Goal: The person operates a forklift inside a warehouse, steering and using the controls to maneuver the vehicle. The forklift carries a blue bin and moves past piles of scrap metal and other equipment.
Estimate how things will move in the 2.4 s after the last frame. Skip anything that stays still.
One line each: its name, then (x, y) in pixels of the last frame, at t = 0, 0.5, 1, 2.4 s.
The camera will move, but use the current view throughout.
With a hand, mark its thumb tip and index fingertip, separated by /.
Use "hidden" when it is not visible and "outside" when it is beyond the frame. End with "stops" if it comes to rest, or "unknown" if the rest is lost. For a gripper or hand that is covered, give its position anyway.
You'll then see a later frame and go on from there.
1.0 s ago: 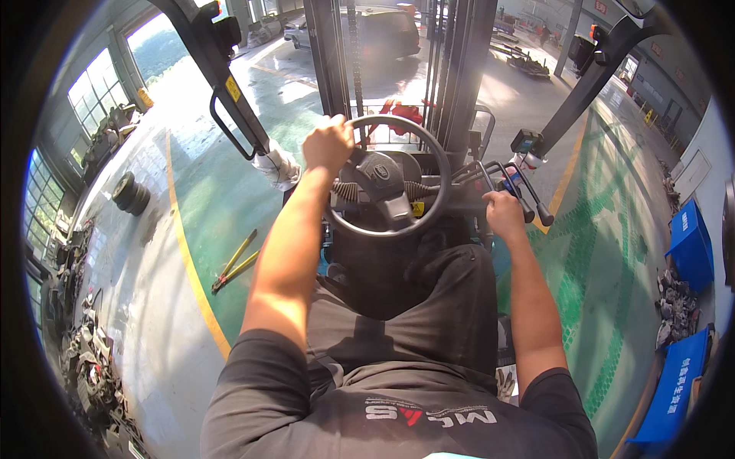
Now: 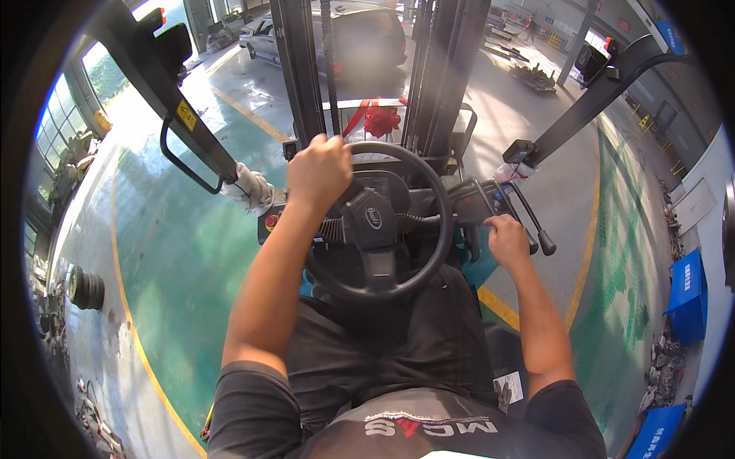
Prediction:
black steering wheel: (374, 220) (387, 227) (402, 242) (453, 160)
black-knobbed control lever: (489, 209) (491, 208) (501, 221) (496, 143)
teal and black forklift: (379, 212) (402, 207) (417, 217) (447, 156)
left hand: (346, 145)/(336, 153) (461, 265)/(452, 267) (382, 168)/(373, 168) (482, 122)/(473, 119)
right hand: (493, 225)/(487, 222) (497, 236)/(492, 229) (508, 245)/(502, 239) (501, 155)/(497, 154)

